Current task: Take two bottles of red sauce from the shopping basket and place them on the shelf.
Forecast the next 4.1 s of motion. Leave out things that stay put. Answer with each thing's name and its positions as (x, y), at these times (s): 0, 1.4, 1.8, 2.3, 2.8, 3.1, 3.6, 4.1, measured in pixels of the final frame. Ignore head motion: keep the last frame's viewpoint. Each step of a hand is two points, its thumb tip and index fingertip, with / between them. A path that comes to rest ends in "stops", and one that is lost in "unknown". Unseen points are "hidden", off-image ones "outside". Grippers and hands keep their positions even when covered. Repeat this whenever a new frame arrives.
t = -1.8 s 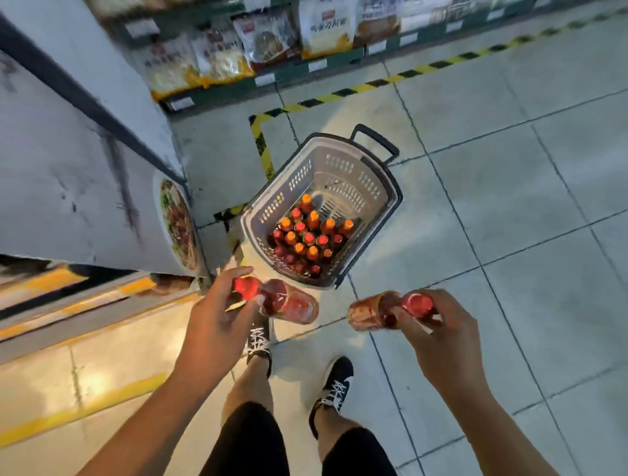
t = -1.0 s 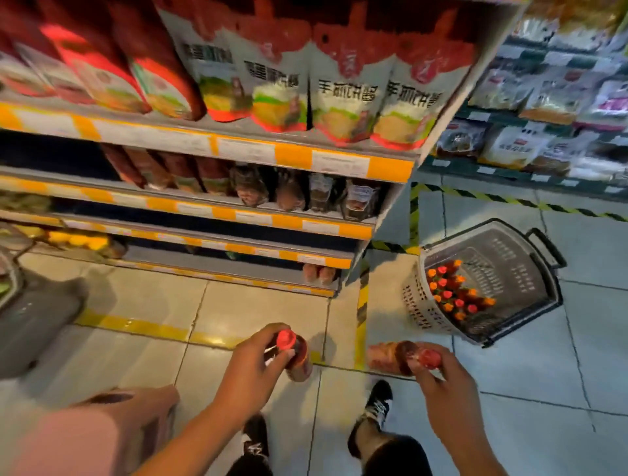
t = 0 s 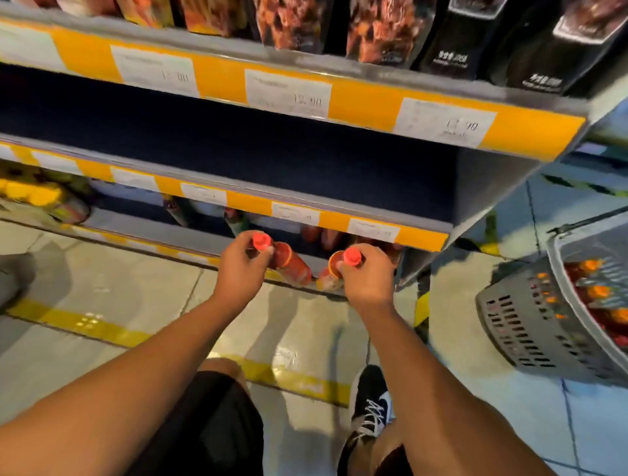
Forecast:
red sauce bottle with red cap: (286, 262) (294, 247) (298, 251) stops
red sauce bottle with red cap: (335, 271) (318, 252) (321, 253) stops
left hand: (269, 250)/(268, 242) (300, 241)/(291, 237) (306, 246)/(296, 241) (305, 245)/(300, 237) (303, 236)/(286, 240) (307, 235)/(290, 237) (312, 241)/(298, 234) (309, 242)/(302, 233)
right hand: (344, 266)/(341, 264) (317, 247)/(328, 248) (321, 248)/(332, 250) (322, 246)/(332, 249) (329, 241)/(337, 240) stops

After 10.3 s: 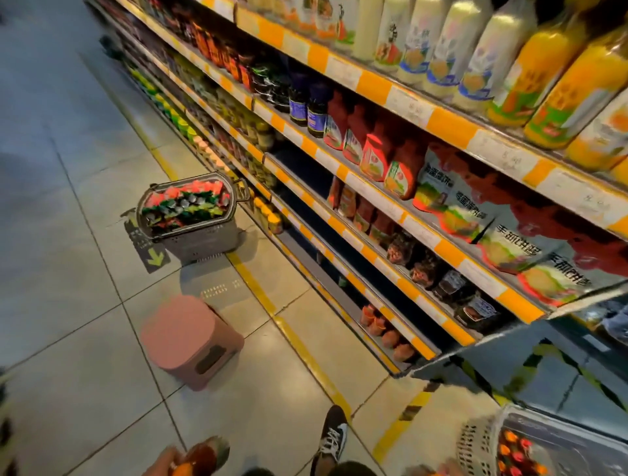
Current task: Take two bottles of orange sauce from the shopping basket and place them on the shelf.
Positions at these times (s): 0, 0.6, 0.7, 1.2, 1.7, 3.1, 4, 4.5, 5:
sauce bottle with orange cap: hidden hidden hidden (294, 292) (327, 288) (349, 289) stops
sauce bottle with orange cap: hidden hidden hidden (336, 315) (350, 304) (360, 297) stops

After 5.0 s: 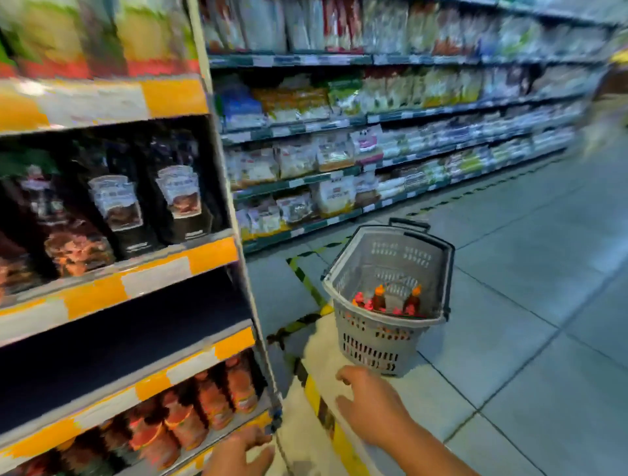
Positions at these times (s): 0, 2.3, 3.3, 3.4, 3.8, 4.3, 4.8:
sauce bottle with orange cap: hidden (386, 293) (400, 205) (400, 189) (413, 137) (443, 182) hidden
sauce bottle with orange cap: (413, 301) (408, 274) (448, 172) (468, 154) (573, 86) outside hidden
left hand: (274, 454)/(271, 441) (383, 293)/(384, 290) (398, 208)/(392, 203) (398, 193)/(392, 186) (410, 140)/(399, 134) (433, 184)/(402, 163) unknown
right hand: (337, 397)/(335, 379) (413, 295)/(413, 294) (460, 198)/(459, 189) (484, 182)/(483, 172) (579, 135)/(575, 120) outside unknown

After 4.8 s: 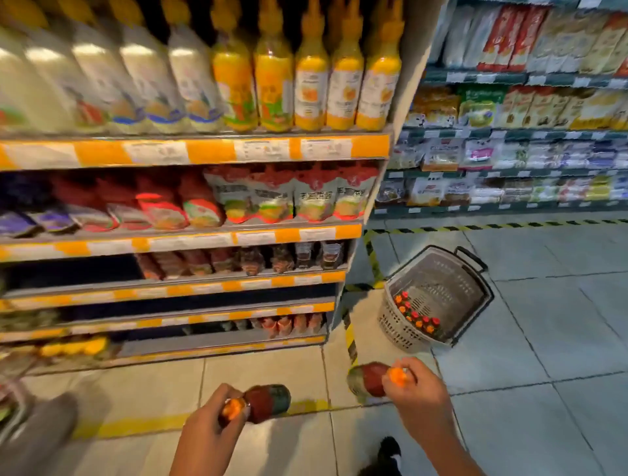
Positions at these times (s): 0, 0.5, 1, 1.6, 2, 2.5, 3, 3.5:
sauce bottle with orange cap: (260, 402) (167, 405) (197, 373) (225, 340) (228, 337) (232, 339) stops
sauce bottle with orange cap: (374, 380) (245, 374) (251, 361) (250, 342) (239, 338) (247, 338) stops
left hand: (247, 415)/(240, 406) (160, 409)/(152, 412) (193, 373)/(191, 387) (218, 337)/(215, 341) (226, 325)/(221, 331) (237, 323)/(229, 331) (234, 330)/(231, 328) (234, 331)/(229, 331)
right hand: (384, 383)/(389, 384) (259, 372)/(273, 380) (266, 355)/(264, 366) (256, 341)/(255, 344) (243, 333)/(251, 335) (247, 326)/(254, 327) (248, 326)/(248, 320) (245, 328)/(248, 322)

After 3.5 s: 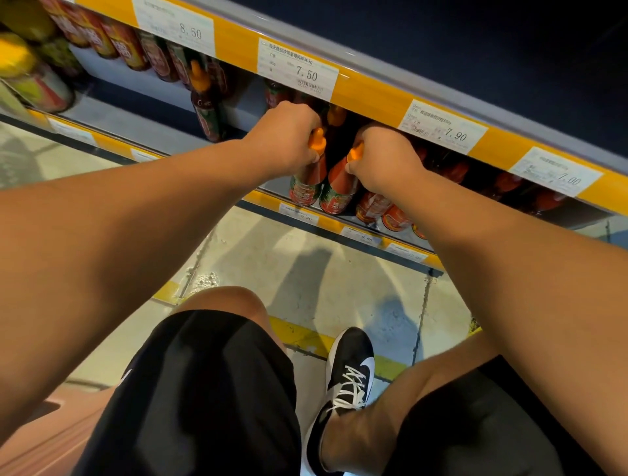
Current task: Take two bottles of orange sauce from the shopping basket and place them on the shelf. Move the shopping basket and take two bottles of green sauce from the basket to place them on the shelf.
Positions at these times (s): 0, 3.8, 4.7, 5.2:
sauce bottle with orange cap: (309, 176) hidden hidden (375, 165)
sauce bottle with orange cap: (341, 184) hidden hidden (415, 182)

